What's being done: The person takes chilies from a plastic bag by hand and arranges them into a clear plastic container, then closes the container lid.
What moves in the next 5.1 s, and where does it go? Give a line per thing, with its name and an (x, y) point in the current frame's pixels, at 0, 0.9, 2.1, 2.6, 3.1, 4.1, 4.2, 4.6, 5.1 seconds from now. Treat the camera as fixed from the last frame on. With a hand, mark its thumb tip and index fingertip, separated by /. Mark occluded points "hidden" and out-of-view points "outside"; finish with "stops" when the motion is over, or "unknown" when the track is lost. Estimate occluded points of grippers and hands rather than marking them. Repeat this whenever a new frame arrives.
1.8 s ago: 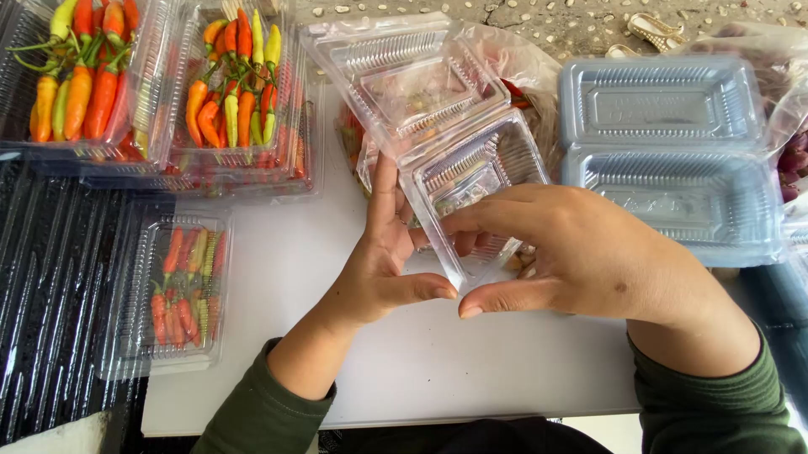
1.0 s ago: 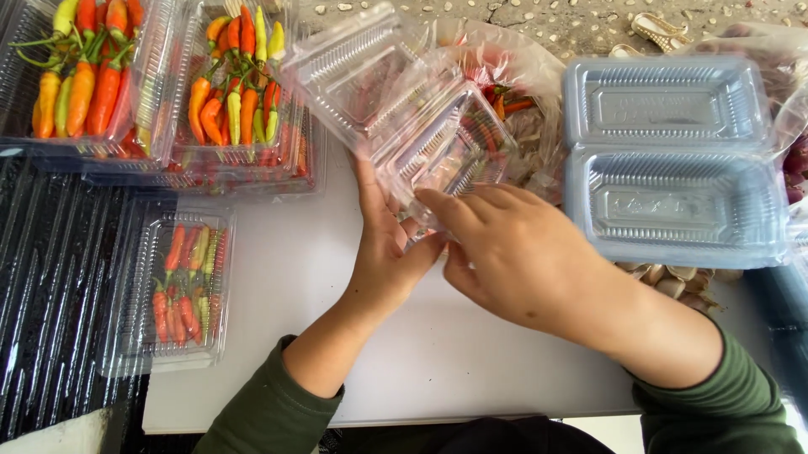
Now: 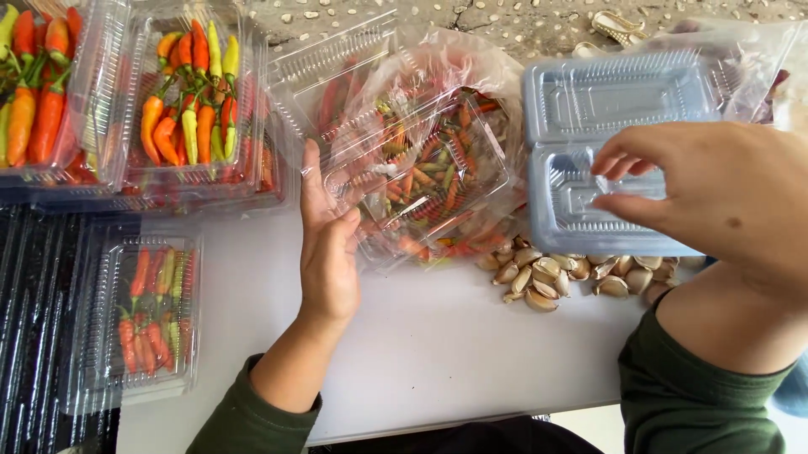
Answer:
clear plastic clamshell container: (385, 141) (316, 142) (380, 146) (407, 193) (396, 220) (397, 228) (398, 228) (398, 228) (390, 225)
slender orange chili: hidden hidden (575, 111) (492, 132) (378, 244) (367, 261) (368, 261) (367, 261) (358, 257)
left hand: (349, 216)/(311, 145) (318, 263)/(210, 191) (332, 233)/(290, 152) (353, 243)/(359, 184) (350, 260)/(370, 220) (367, 275)/(376, 226) (367, 272)/(375, 227) (363, 270)/(373, 230) (338, 263)/(353, 227)
right hand: (597, 199)/(605, 177) (480, 215)/(467, 211) (559, 141)/(568, 142) (518, 154)/(515, 151) (406, 235)/(408, 240) (392, 248)/(398, 254) (390, 251)/(398, 255) (397, 241)/(405, 260) (491, 155)/(474, 150)

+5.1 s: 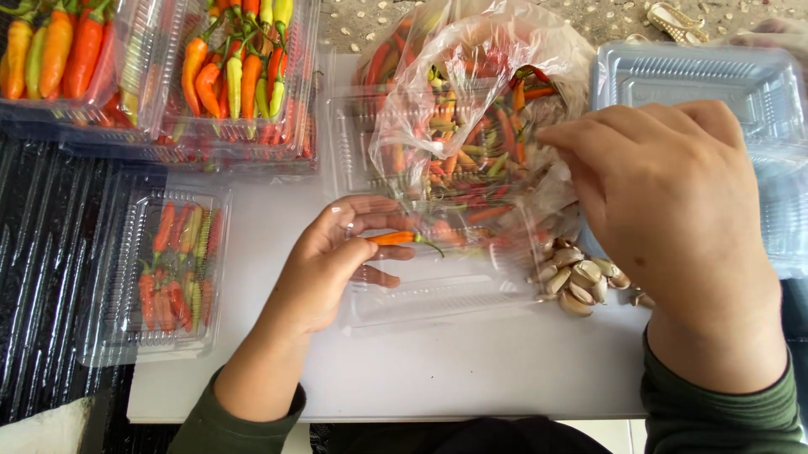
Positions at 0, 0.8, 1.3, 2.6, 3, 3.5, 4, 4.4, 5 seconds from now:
clear plastic clamshell container: (432, 208) (417, 209) (421, 212) (402, 256) (401, 260) (399, 261) (433, 234) (435, 235) (424, 235)
slender orange chili: (394, 238) (376, 236) (379, 239) (364, 283) (368, 288) (367, 290) (394, 270) (395, 266) (387, 266)
left hand: (373, 242)/(392, 206) (357, 240)/(375, 208) (357, 243)/(379, 211) (319, 243)/(349, 226) (321, 256)/(342, 233) (317, 257)/(339, 233) (345, 238)/(365, 207) (351, 231)/(374, 206) (340, 234)/(362, 210)
right hand: (565, 144)/(547, 136) (545, 234)/(544, 245) (512, 233)/(542, 245) (547, 184)/(518, 167) (553, 193)/(519, 174) (519, 213)/(492, 197) (608, 168)/(552, 141) (591, 184)/(580, 152) (542, 153)/(511, 133)

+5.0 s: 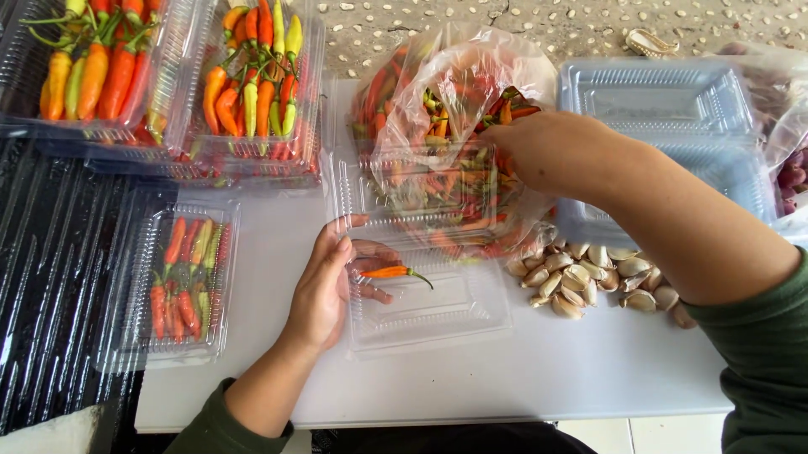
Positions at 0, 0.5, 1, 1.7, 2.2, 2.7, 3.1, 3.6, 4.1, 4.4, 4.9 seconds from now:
pale yellow-green chili: hidden hidden (510, 125) (383, 280) (386, 274) (378, 276) (379, 276) (393, 274) (390, 277) (386, 277) (379, 278)
small red chili: hidden hidden hidden hidden hidden hidden hidden (425, 230) (377, 268) (374, 268) (366, 269)
right hand: (528, 164)/(500, 147) (520, 165)/(504, 167) (526, 134)/(528, 130) (406, 271)/(406, 269) (405, 269)/(410, 262) (522, 185)/(507, 179) (511, 200)/(514, 199) (463, 217)/(460, 222) (437, 221)/(450, 219) (533, 209)/(515, 207) (505, 223)/(508, 221)

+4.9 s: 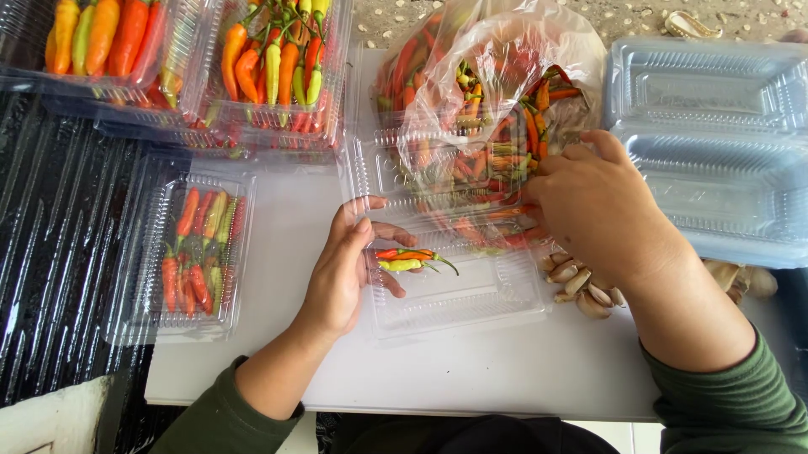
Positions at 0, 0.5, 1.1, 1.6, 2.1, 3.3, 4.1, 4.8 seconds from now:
clear plastic clamshell container: (444, 227) (447, 228) (454, 221) (456, 220) (455, 222) (440, 224) (449, 221) (456, 208)
slender orange chili: (417, 253) (420, 255) hidden hidden hidden (413, 250) (421, 249) (428, 234)
pale yellow-green chili: (401, 265) (406, 265) (402, 265) (405, 265) (404, 265) (400, 262) (406, 262) (413, 245)
small red chili: (388, 255) (392, 255) (396, 256) (398, 256) (397, 256) (386, 254) (393, 252) (399, 235)
orange chili: hidden (555, 162) (410, 284) (414, 280) (413, 279) (411, 272) (419, 271) (425, 254)
curved orange chili: hidden hidden hidden hidden hidden hidden (502, 239) (425, 265)
left hand: (366, 221)/(385, 207) (370, 221)/(390, 207) (374, 222)/(397, 209) (378, 221)/(399, 209) (378, 221)/(400, 209) (365, 220)/(385, 205) (368, 217)/(389, 202) (381, 224)/(406, 223)
right hand: (537, 214)/(539, 212) (574, 175)/(579, 159) (422, 280)/(407, 268) (411, 287)/(422, 268) (412, 284)/(418, 265) (529, 179)/(533, 165) (553, 213)/(559, 220) (463, 254)/(479, 264)

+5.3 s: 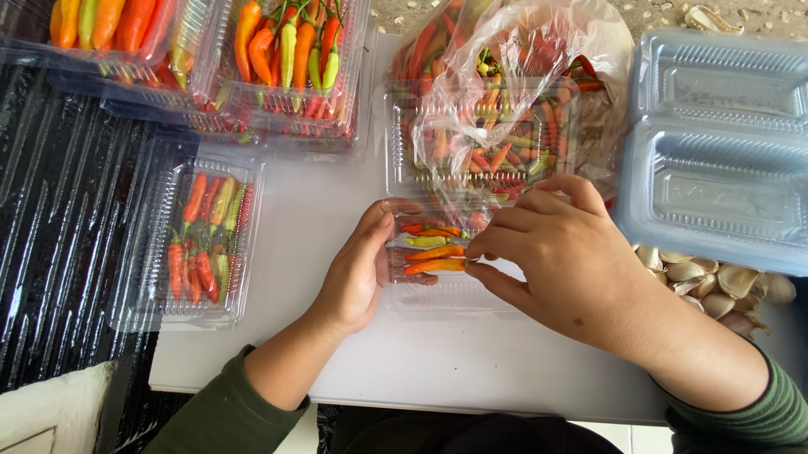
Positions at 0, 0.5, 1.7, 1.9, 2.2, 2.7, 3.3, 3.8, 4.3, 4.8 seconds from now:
clear plastic clamshell container: (477, 202) (477, 204) (481, 223) (482, 222) (483, 223) (482, 223) (484, 220) (481, 217) (473, 199) (470, 199)
curved orange chili: (436, 265) (437, 265) (427, 279) (428, 279) (429, 279) (430, 278) (430, 277) (429, 279) (441, 264) (442, 261)
plump orange chili: hidden hidden hidden hidden hidden hidden hidden (598, 141) (577, 155) (454, 280)
yellow-orange chili: hidden hidden hidden hidden hidden hidden hidden (622, 101) (653, 137) (521, 262)
right hand: (470, 261)/(476, 258) (551, 185)/(555, 182) (563, 201)/(515, 141) (553, 197)/(517, 155) (544, 211)/(516, 145) (548, 197)/(523, 156) (603, 210)/(526, 162) (624, 128)/(631, 68) (616, 163)/(611, 126) (487, 273)/(468, 265)

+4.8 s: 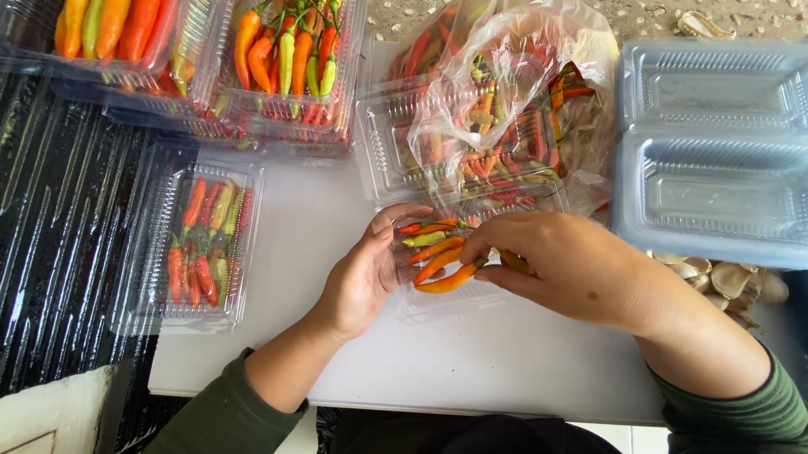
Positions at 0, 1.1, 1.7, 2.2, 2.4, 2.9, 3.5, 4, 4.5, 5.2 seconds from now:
slender orange chili: (442, 226) (435, 230) (436, 231) (432, 232) (425, 231) (424, 231) (424, 232) stops
pale yellow-green chili: (424, 238) (420, 243) (420, 244) (414, 244) (406, 242) (405, 242) (406, 243) stops
small red chili: (410, 228) (404, 230) (405, 231) (400, 230) stops
orange chili: (437, 248) (438, 253) (437, 254) (431, 253) (422, 253) (421, 253) (422, 253) (425, 253) stops
plump orange chili: (449, 281) (445, 284) (445, 286) (437, 285) (428, 284) (427, 284) (427, 284) (431, 284) stops
yellow-orange chili: (515, 262) (513, 221) (512, 222) (492, 224) (484, 224) (485, 223) (485, 225) (487, 225) (484, 228) hidden
small red-orange chili: hidden hidden hidden hidden hidden hidden (569, 181) (549, 214) (500, 195) (408, 257)
left hand: (393, 229)/(427, 215) (385, 223)/(423, 218) (386, 222)/(426, 220) (383, 223)/(419, 221) (373, 221)/(407, 219) (372, 220)/(408, 219) (374, 221)/(410, 221) (377, 222)/(411, 219) stops
right hand: (482, 274)/(463, 266) (504, 201)/(505, 185) (519, 234)/(513, 206) (578, 144)/(577, 141) (578, 155)/(556, 146) (571, 199)/(563, 196) (582, 186)/(576, 187) (570, 226)/(589, 223) (514, 224)/(509, 212) (456, 236)/(444, 222)

